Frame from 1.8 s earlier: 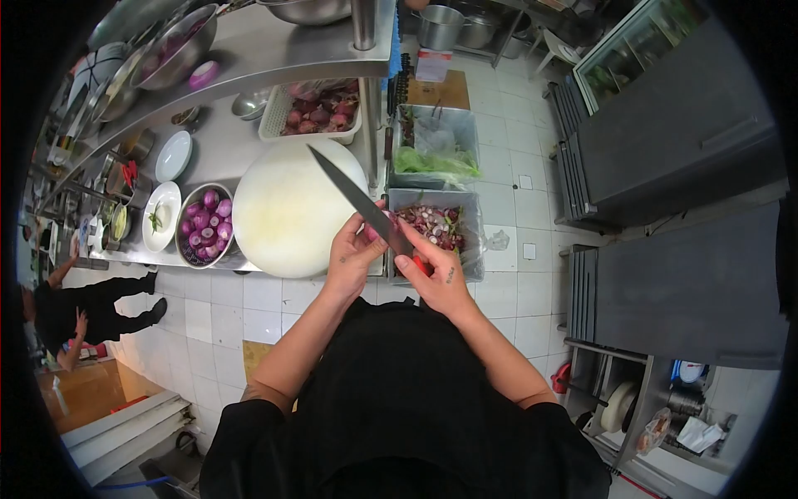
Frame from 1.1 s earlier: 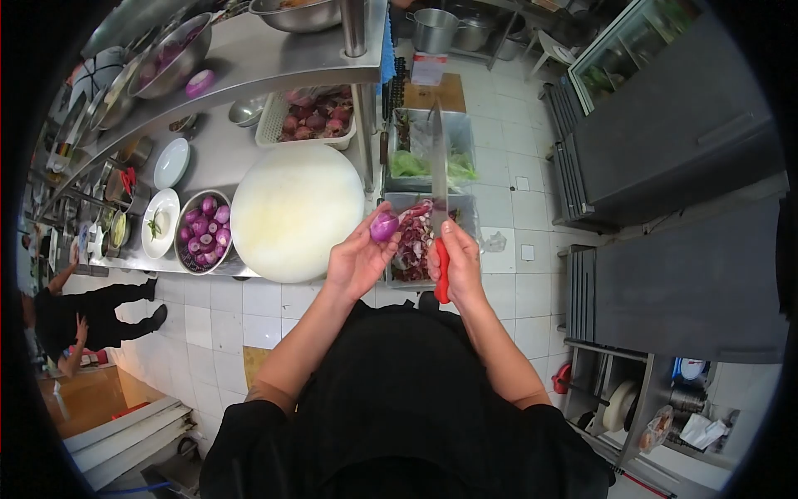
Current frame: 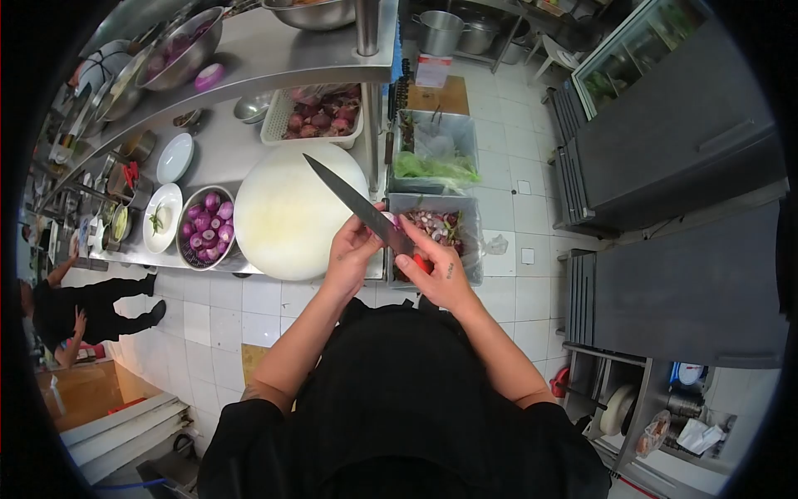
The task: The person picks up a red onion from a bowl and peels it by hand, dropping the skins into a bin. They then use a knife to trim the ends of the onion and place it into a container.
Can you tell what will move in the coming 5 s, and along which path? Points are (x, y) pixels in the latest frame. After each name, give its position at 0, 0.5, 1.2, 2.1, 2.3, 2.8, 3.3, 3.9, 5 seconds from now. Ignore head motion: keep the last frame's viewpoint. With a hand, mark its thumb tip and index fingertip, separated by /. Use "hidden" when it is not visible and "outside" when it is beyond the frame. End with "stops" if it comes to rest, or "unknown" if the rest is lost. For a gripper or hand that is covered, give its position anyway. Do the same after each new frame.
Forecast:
red-handled chef's knife: (372, 217) (425, 232) (401, 220) (387, 211) (423, 221) (402, 204) (450, 204) (422, 211) (425, 235)
red onion: (383, 223) (381, 227) (386, 226) (387, 221) (386, 224) (394, 220) (398, 223) (395, 226) (195, 219)
left hand: (382, 232)/(382, 205) (371, 229)/(380, 208) (377, 229)/(389, 207) (394, 234)/(388, 203) (392, 236)/(389, 204) (391, 225)/(393, 200) (391, 224)/(398, 205) (392, 229)/(395, 206) (201, 213)/(195, 209)
right hand: (399, 263)/(406, 219) (424, 242)/(422, 216) (420, 248)/(415, 221) (410, 253)/(415, 218) (428, 233)/(428, 210) (423, 248)/(424, 213) (454, 229)/(454, 205) (435, 239)/(427, 217) (420, 249)/(428, 235)

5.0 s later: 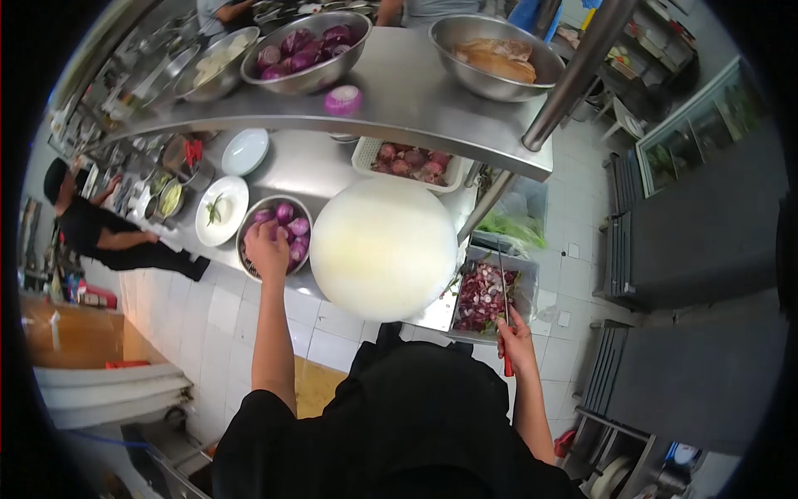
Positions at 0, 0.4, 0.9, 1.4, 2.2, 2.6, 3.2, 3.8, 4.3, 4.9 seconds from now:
red-handled chef's knife: (505, 306) (500, 341) (520, 364) (528, 304) (509, 324) (523, 293) (478, 300) (480, 299) (512, 321) (527, 306)
red onion: hidden hidden hidden (470, 271) (492, 318) (492, 303) (481, 304) (483, 304) (494, 322) (500, 289)
left hand: (280, 229)/(273, 223) (380, 140)/(383, 134) (398, 132)/(398, 125) (465, 272)/(466, 256) (490, 316)/(490, 304) (480, 302)/(493, 300) (481, 312)/(478, 295) (483, 310)/(484, 298) (494, 327)/(493, 310) (488, 287)/(501, 289)
right hand: (500, 320)/(506, 305) (489, 347)/(508, 335) (510, 364)/(526, 353) (528, 318)/(535, 309) (514, 348)/(523, 339) (528, 327)/(536, 320) (504, 337)/(515, 321) (503, 336)/(513, 322) (524, 349)/(532, 339) (527, 347)/(530, 349)

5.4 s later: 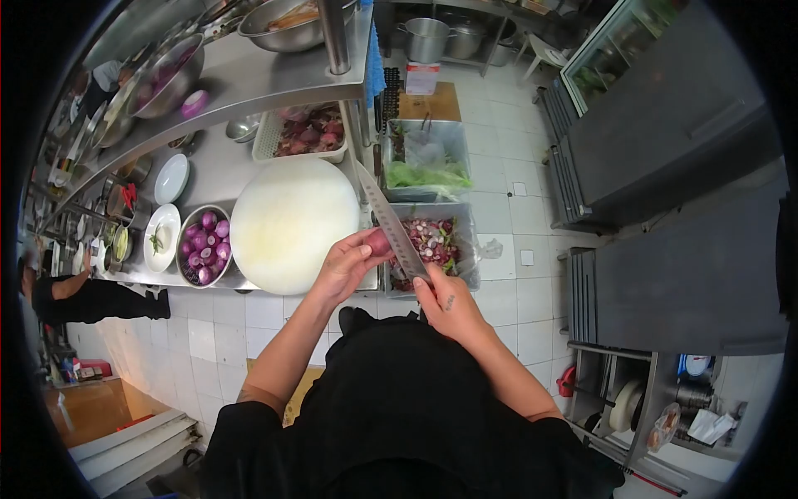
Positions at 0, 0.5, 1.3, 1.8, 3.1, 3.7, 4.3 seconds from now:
red-handled chef's knife: (399, 237) (390, 234) (378, 242) (389, 227) (359, 239) (372, 233) (424, 245)
red onion: (378, 243) (374, 250) (365, 250) (360, 245) (369, 243) (385, 233) (383, 245)
left hand: (367, 245)/(384, 231) (366, 254)/(382, 237) (361, 265)/(371, 237) (356, 255)/(363, 228) (374, 261)/(368, 222) (377, 246)/(376, 219) (376, 244)/(389, 232)
right hand: (417, 283)/(424, 283) (410, 283)/(419, 282) (410, 287)/(422, 286) (411, 275)/(409, 243) (386, 282)/(387, 246) (402, 273)/(415, 229) (424, 250)/(420, 230)

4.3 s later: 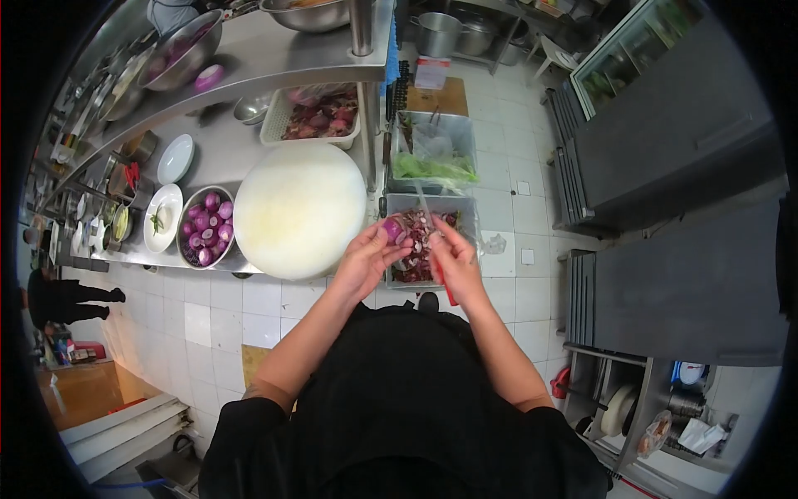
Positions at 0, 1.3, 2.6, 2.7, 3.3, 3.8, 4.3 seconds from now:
red-handled chef's knife: (433, 233) (376, 224) (369, 237) (384, 226) (368, 232) (377, 216) (409, 209)
red onion: (391, 231) (392, 228) (386, 233) (384, 245) (384, 229) (378, 232) (394, 213)
left hand: (385, 230)/(398, 218) (381, 234)/(391, 220) (378, 244)/(386, 225) (380, 245)/(388, 224) (378, 241)/(384, 220) (380, 232)/(384, 214) (382, 210)/(396, 200)
right hand: (433, 238)/(430, 219) (408, 265)/(414, 221) (402, 275)/(404, 233) (410, 264)/(411, 229) (401, 275)/(404, 229) (400, 257)/(404, 227) (424, 236)/(433, 207)

